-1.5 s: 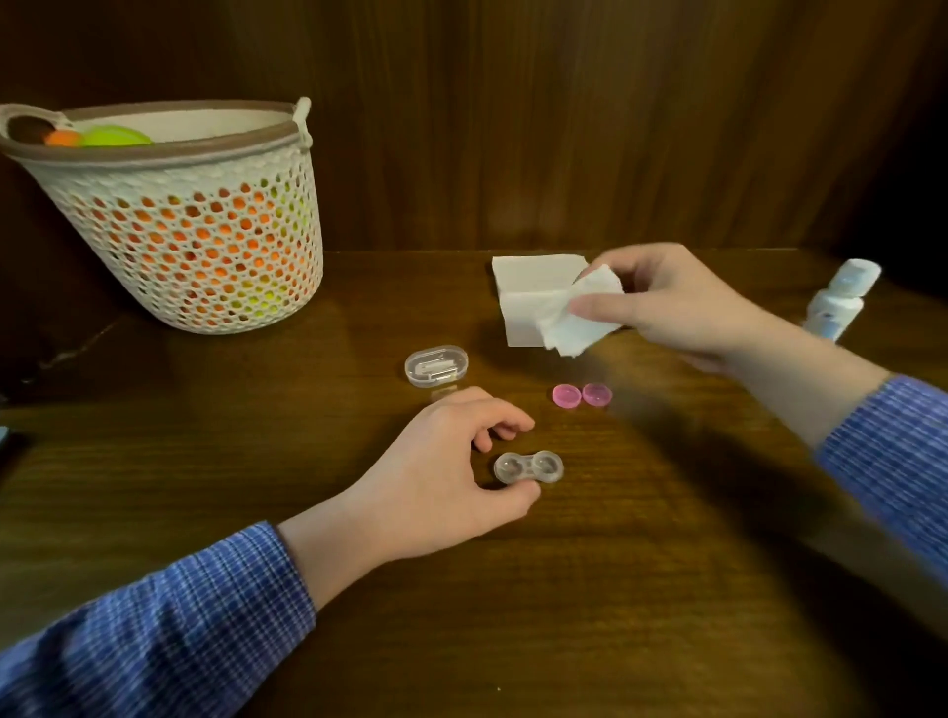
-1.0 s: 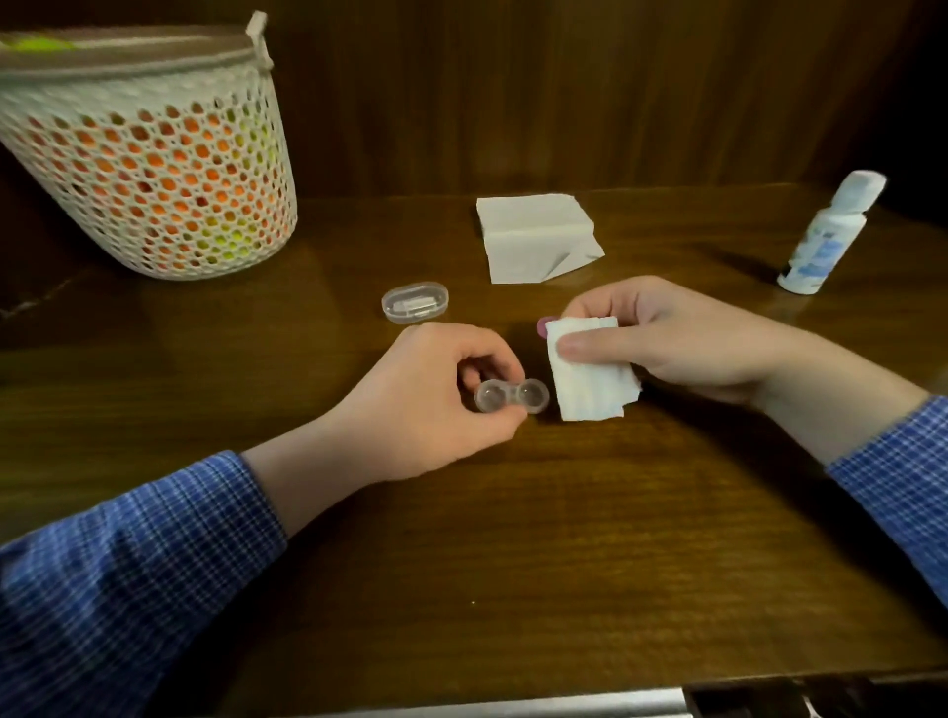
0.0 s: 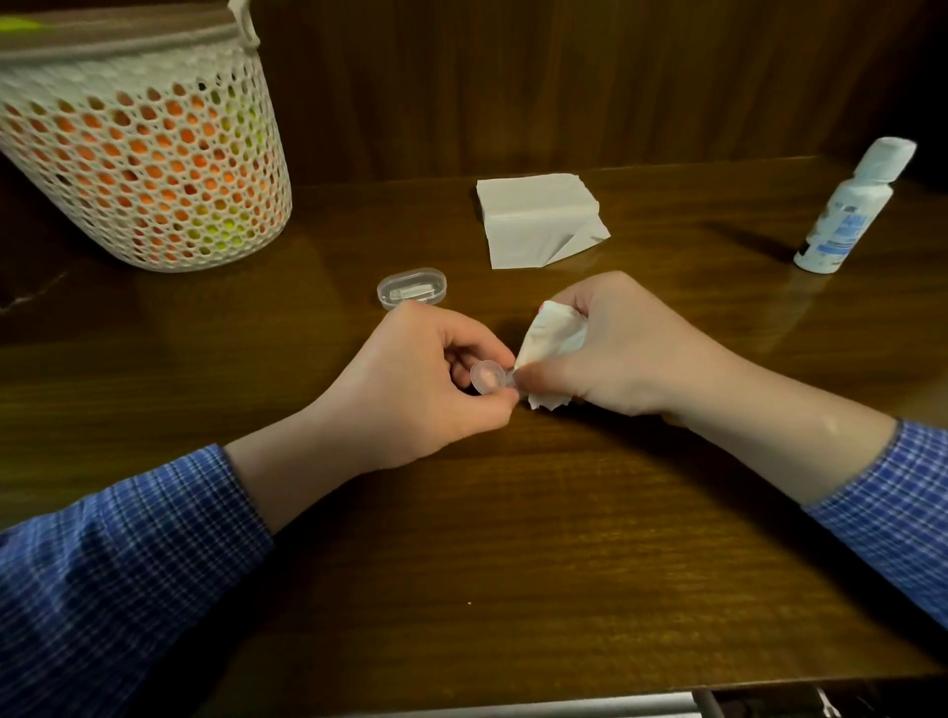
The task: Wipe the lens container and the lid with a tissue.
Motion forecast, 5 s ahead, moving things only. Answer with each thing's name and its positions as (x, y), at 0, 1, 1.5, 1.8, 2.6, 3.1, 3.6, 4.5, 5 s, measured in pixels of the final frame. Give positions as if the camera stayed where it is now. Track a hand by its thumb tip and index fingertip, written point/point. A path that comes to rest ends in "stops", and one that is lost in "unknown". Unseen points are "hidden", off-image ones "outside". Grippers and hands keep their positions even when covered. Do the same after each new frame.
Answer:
crumpled white tissue: (550, 349) (563, 321) (553, 347) (553, 351) (563, 344) (562, 316) (588, 311) (563, 316) (567, 292)
clear double-well contact lens container: (502, 379) (499, 367) (499, 368) (505, 375) (503, 333) (504, 319) (533, 341) (517, 337) (492, 318)
left hand: (508, 394)/(524, 372) (503, 381)/(518, 358) (502, 384)/(518, 354) (506, 393)/(522, 365) (503, 367)/(530, 361) (515, 349)/(532, 299) (496, 344)/(523, 310) (512, 348)/(522, 292) (484, 310)/(508, 291)
right hand: (501, 378)/(526, 353) (561, 352)/(541, 348) (513, 367)/(530, 385) (502, 376)/(524, 376) (507, 350)/(519, 358) (504, 319)/(531, 345) (540, 313)/(541, 310) (493, 333)/(511, 339) (520, 294)/(513, 308)

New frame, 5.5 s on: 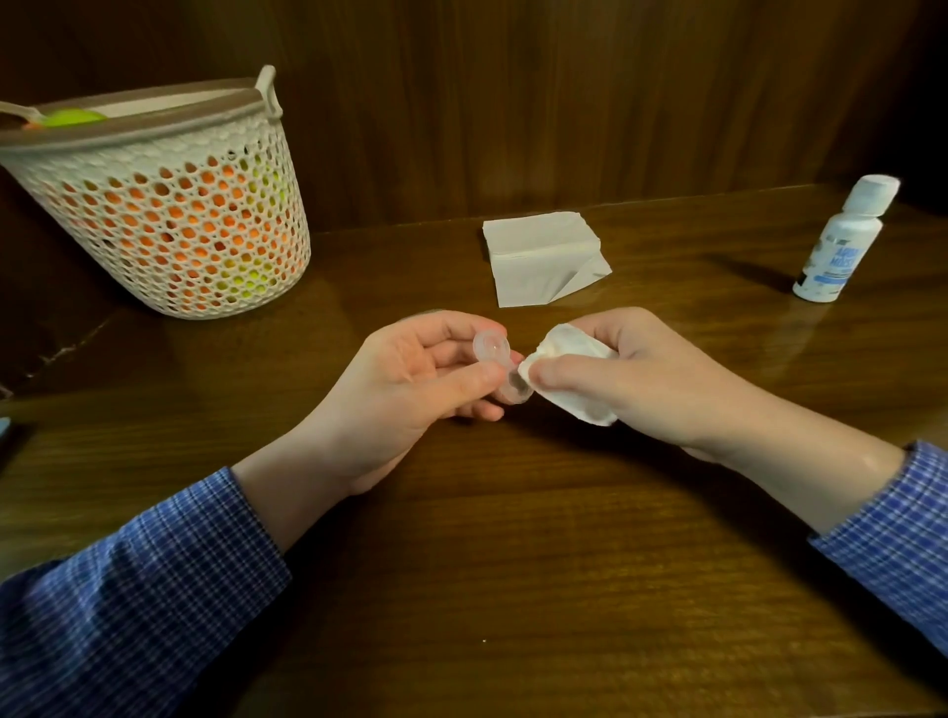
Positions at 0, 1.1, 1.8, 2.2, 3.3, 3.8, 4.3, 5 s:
crumpled white tissue: (572, 370) (576, 356) (564, 353) (559, 356) (568, 371) (570, 366) (568, 361) (559, 379)
clear double-well contact lens container: (502, 369) (522, 368) (515, 401) (520, 392) (521, 402) (514, 410) (504, 371) (497, 368)
left hand: (492, 370)/(509, 342) (522, 365)/(521, 344) (508, 391)/(521, 359) (516, 395)/(523, 350) (518, 397)/(524, 353) (515, 391)/(536, 370) (491, 355)/(522, 343) (477, 348)/(503, 334)
right hand: (520, 367)/(529, 392) (530, 365)/(543, 381) (508, 361)/(532, 386) (504, 381)/(520, 372) (511, 391)/(528, 412) (520, 379)/(539, 386) (531, 366)/(522, 356) (521, 376)/(507, 374)

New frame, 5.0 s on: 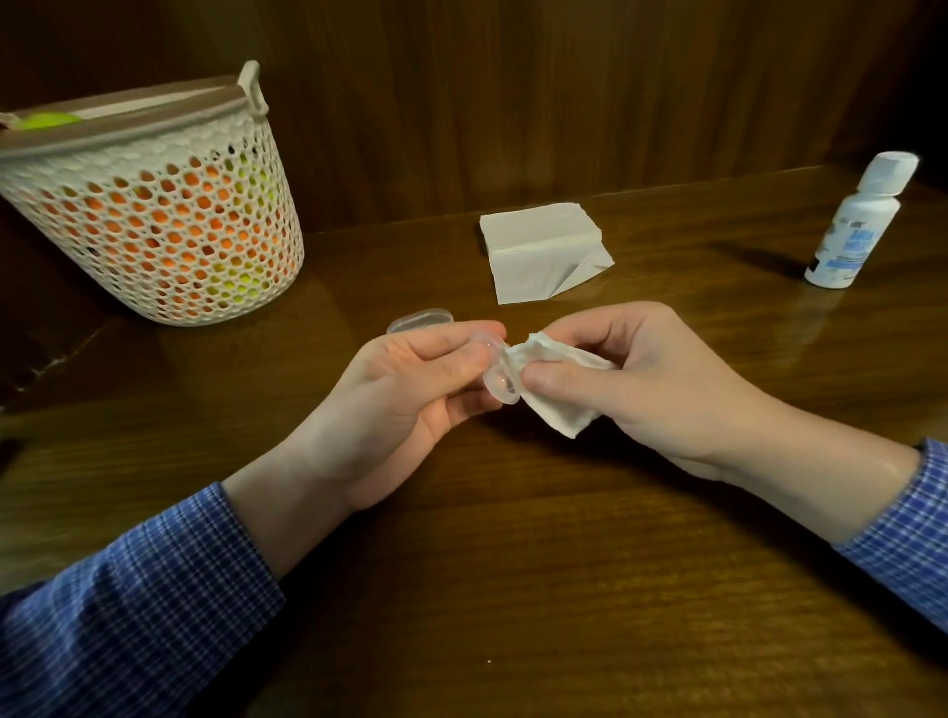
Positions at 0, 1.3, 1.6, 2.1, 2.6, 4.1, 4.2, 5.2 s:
crumpled white tissue: (561, 379) (573, 362) (569, 360) (565, 373) (553, 375) (564, 389) (564, 384) (562, 371)
clear double-well contact lens container: (496, 369) (528, 393) (526, 397) (517, 379) (504, 357) (501, 370) (500, 367) (504, 350)
left hand: (475, 349)/(502, 333) (511, 370)/(546, 372) (511, 382)/(543, 365) (512, 386)/(524, 334) (504, 375)/(510, 329) (483, 356)/(518, 346) (483, 355)/(522, 340) (494, 348)/(493, 306)
right hand: (521, 377)/(506, 376) (535, 360)/(532, 357) (529, 354)/(521, 352) (533, 365)/(510, 362) (511, 377)/(516, 366) (525, 376)/(507, 371) (527, 373)/(508, 371) (532, 383)/(499, 362)

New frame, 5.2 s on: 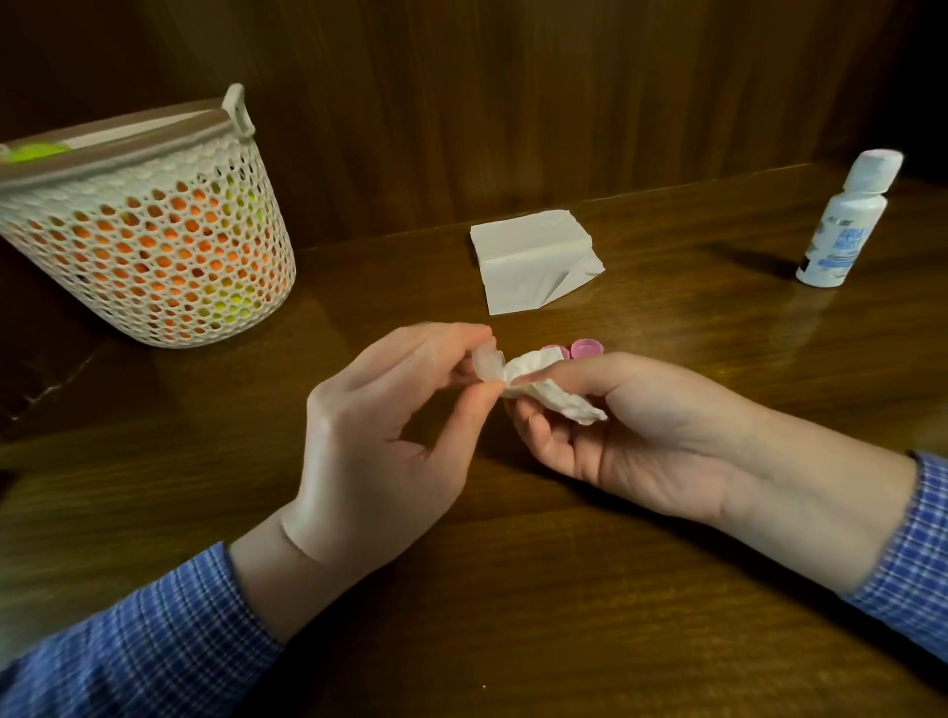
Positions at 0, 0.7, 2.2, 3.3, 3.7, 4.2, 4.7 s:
crumpled white tissue: (551, 383) (557, 389) (581, 349) (548, 385) (551, 403) (546, 396) (577, 355)
pink round lens lid: (587, 349) (587, 349) (512, 390) (503, 384) (512, 429) (519, 394) (536, 367)
left hand: (481, 363)/(478, 323) (471, 389)/(467, 350) (501, 377)/(538, 398) (501, 396)/(548, 397) (522, 410)/(538, 447) (515, 422)/(530, 376) (492, 364)/(526, 370)
right hand: (520, 399)/(489, 376) (521, 392)/(517, 360) (513, 412)/(513, 315) (509, 405)/(514, 368) (511, 430)/(510, 373) (524, 405)/(502, 404) (542, 369)/(529, 371)

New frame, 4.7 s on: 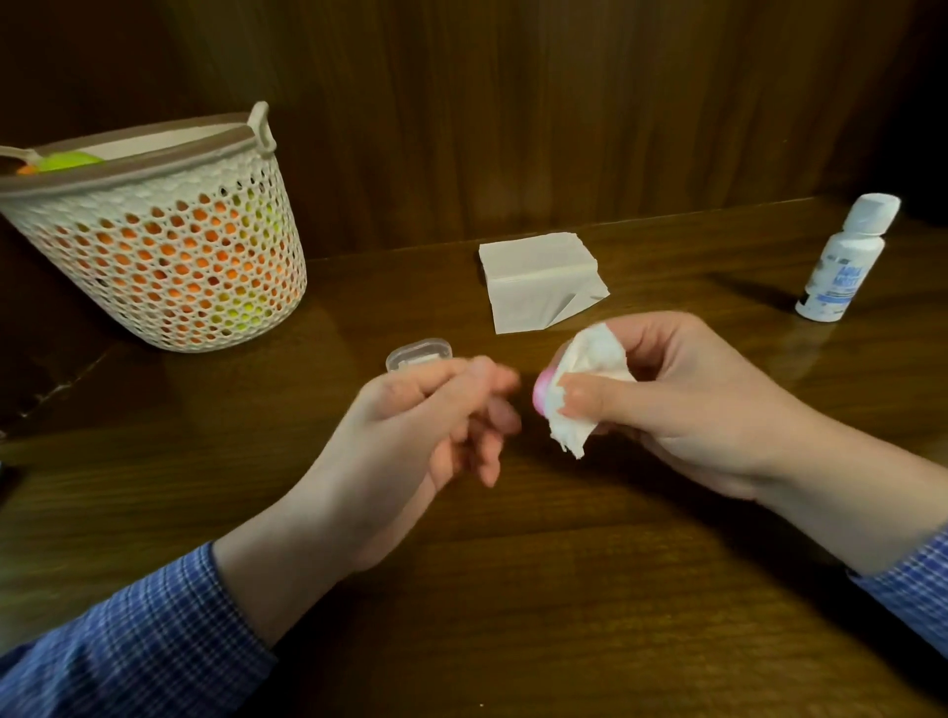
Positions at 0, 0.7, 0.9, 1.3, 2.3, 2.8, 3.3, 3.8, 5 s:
crumpled white tissue: (584, 383) (563, 408) (560, 410) (583, 386) (564, 412) (568, 430) (555, 403) (566, 406) (627, 324)
pink round lens lid: (544, 392) (527, 404) (531, 401) (544, 395) (535, 411) (527, 453) (513, 399) (528, 413) (499, 370)
left hand: (502, 389)/(533, 393) (533, 424)/(558, 435) (529, 431)/(543, 386) (513, 382)/(531, 385) (526, 438)/(535, 381) (536, 435)/(547, 473) (523, 426)/(535, 382) (525, 443)/(538, 393) (508, 362)/(505, 328)
right hand: (550, 396)/(537, 396) (531, 429)/(531, 426) (531, 422)/(500, 415) (536, 412)/(532, 401) (554, 430)/(512, 424) (529, 447)/(531, 439) (535, 416)/(516, 400) (515, 409)/(530, 425) (600, 316)/(600, 318)

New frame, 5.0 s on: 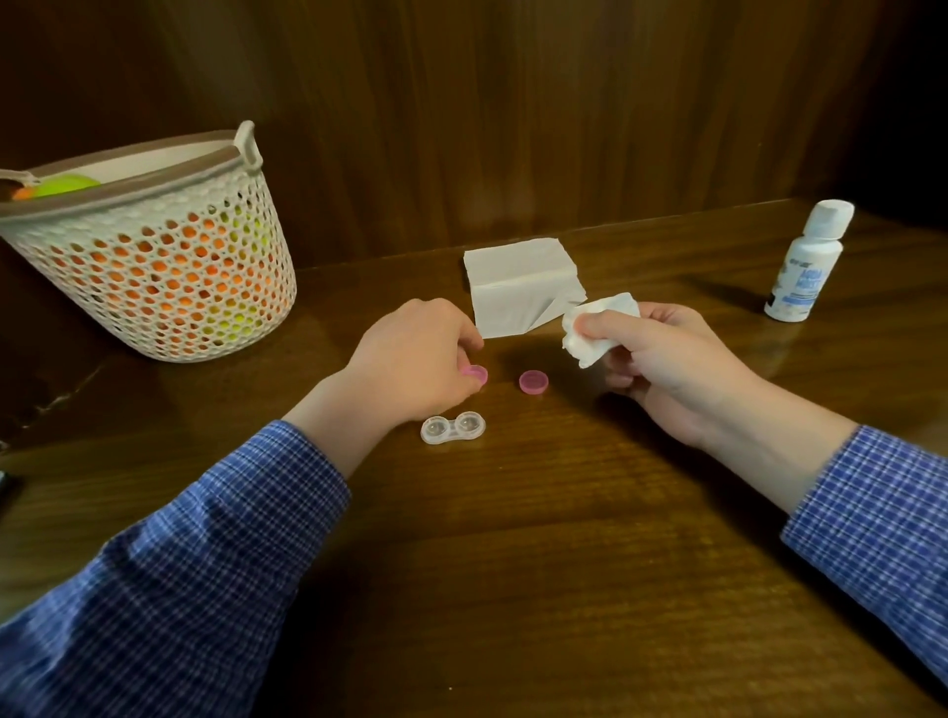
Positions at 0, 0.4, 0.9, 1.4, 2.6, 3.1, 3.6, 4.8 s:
crumpled white tissue: (597, 329) (597, 327) (599, 324) (599, 326) (544, 374) (544, 401) (555, 388) (557, 389)
pink round lens lid: (533, 382) (533, 382) (538, 380) (533, 390) (480, 396) (497, 406) hidden (509, 393)
left hand: (487, 367)/(484, 334) (482, 359)/(474, 315) (553, 372)/(542, 374) (550, 387)/(542, 374) (510, 421)/(503, 359) (517, 432)/(517, 372) (524, 420)/(528, 400) (508, 408)/(517, 401)
right hand: (571, 322)/(572, 324) (574, 318)/(576, 319) (578, 314)/(580, 319) (575, 314)/(577, 318) (521, 397)/(512, 373) (508, 425)/(497, 413) (512, 407)/(514, 426) (512, 395)/(511, 396)

